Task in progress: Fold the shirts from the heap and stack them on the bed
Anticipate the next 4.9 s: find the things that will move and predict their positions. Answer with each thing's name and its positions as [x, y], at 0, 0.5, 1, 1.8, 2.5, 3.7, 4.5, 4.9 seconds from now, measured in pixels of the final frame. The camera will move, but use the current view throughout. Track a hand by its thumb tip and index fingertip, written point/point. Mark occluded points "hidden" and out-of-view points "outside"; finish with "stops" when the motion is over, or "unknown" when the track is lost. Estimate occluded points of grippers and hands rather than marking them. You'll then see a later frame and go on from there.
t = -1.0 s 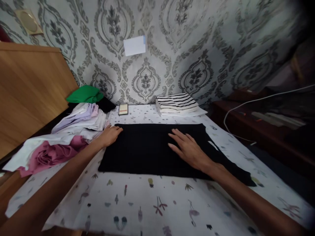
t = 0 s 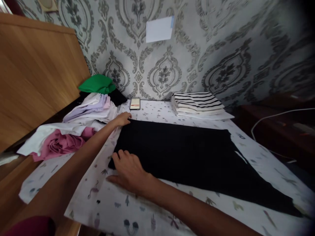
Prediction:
black shirt: [180, 155] [189, 157] [248, 172] [249, 169] [220, 157] [201, 156] [229, 166] [229, 166]
left hand: [129, 122]/[132, 119] [133, 120]/[132, 116] [174, 114]/[169, 112] [186, 122]/[181, 125] [181, 123]/[181, 120] [158, 121]/[158, 123] [200, 180]/[196, 156] [172, 162]/[179, 156]
right hand: [106, 177]/[113, 160] [120, 161]/[113, 153] [183, 176]/[169, 167] [198, 182]/[186, 174] [195, 164]/[188, 157] [182, 122]/[181, 120] [182, 137]/[174, 132] [193, 158]/[197, 165]

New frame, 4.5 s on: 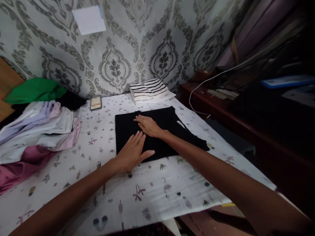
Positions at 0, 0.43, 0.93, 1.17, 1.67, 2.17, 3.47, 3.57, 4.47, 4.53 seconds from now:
black shirt: [153, 138] [153, 138] [153, 138] [155, 135] [143, 139] [158, 161] [153, 138] [153, 137] [152, 134] [153, 134]
left hand: [152, 153]/[149, 135] [130, 147]/[134, 141] [119, 132]/[119, 126] [119, 118]/[116, 115] [112, 116]/[110, 113] unknown
right hand: [139, 123]/[134, 121] [146, 138]/[151, 142] [149, 143]/[147, 141] [121, 169]/[122, 160] [114, 165]/[106, 158] [114, 178]/[106, 175] [139, 149]/[147, 127] [140, 150]/[148, 128] [137, 158]/[141, 136] [136, 158]/[140, 136]

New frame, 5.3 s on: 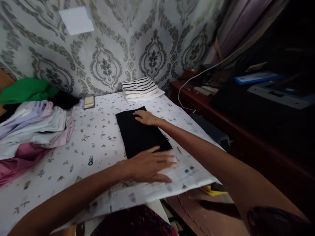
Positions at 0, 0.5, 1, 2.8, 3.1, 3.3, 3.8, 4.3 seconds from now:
black shirt: [141, 133] [141, 134] [132, 129] [140, 81] stops
white T-shirt: [25, 110] [25, 110] [25, 110] [25, 110] [25, 110] [25, 110] [12, 116] outside
left hand: [170, 177]/[177, 161] [130, 143]/[125, 141] [108, 130]/[108, 130] [128, 83]/[126, 80] [122, 89]/[119, 87] [86, 94]/[87, 90] [26, 110]/[20, 110] outside
right hand: [135, 117]/[132, 114] [134, 114]/[131, 112] [148, 115]/[151, 115] [142, 89]/[141, 87] [142, 91]/[141, 88] [141, 100]/[139, 100] [140, 130]/[138, 129] [132, 135]/[130, 134]

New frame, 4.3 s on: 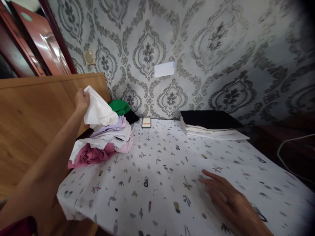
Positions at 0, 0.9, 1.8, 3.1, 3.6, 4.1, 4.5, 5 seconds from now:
white T-shirt: [98, 111] [174, 171] [172, 193] [182, 215] [208, 98] [207, 165] [189, 191] [198, 207]
left hand: [89, 93]/[89, 96] [137, 143]/[134, 144] [122, 171]/[118, 168] [113, 191]/[113, 191] [139, 68]/[127, 71] [135, 149]/[134, 147] [122, 192]/[124, 195] [224, 151]/[227, 153]
right hand: [206, 185]/[197, 179] [238, 190]/[237, 193] [249, 207]/[243, 195] unknown

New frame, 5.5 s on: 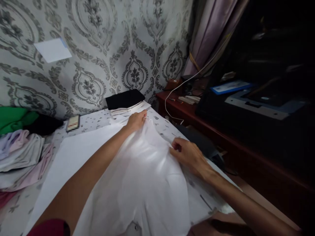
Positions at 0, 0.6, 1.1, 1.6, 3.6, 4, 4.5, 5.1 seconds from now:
white T-shirt: [123, 174] [114, 177] [112, 176] [108, 180] [108, 180] [108, 180] [109, 166] [106, 183]
left hand: [143, 118]/[146, 118] [105, 146]/[105, 136] [70, 141]/[71, 137] [80, 147]/[80, 138] outside [88, 162]/[91, 150] [76, 139]/[80, 137] [58, 165]/[67, 164]
right hand: [171, 149]/[173, 151] [131, 149]/[130, 140] [131, 149]/[131, 140] [131, 150]/[130, 140] [173, 233]/[155, 216] [138, 147]/[136, 140] [127, 120]/[128, 118] [141, 140]/[144, 142]

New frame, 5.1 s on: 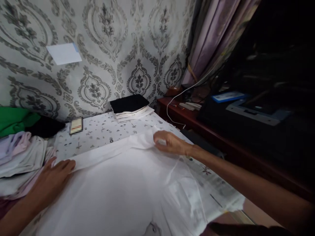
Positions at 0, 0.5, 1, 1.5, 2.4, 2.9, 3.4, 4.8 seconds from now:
white T-shirt: [123, 187] [120, 186] [119, 189] [119, 197] [126, 189] [120, 193] stops
left hand: [66, 169]/[73, 168] [58, 176]/[68, 171] [44, 175]/[57, 170] [65, 161]/[70, 156] [137, 151]/[137, 142] [133, 149]/[131, 138] [74, 168]/[73, 156] outside
right hand: [153, 144]/[156, 145] [153, 132]/[151, 129] [144, 139]/[145, 139] [150, 169]/[147, 170] [156, 128]/[157, 129] [145, 132]/[145, 127] [138, 142]/[138, 134] outside

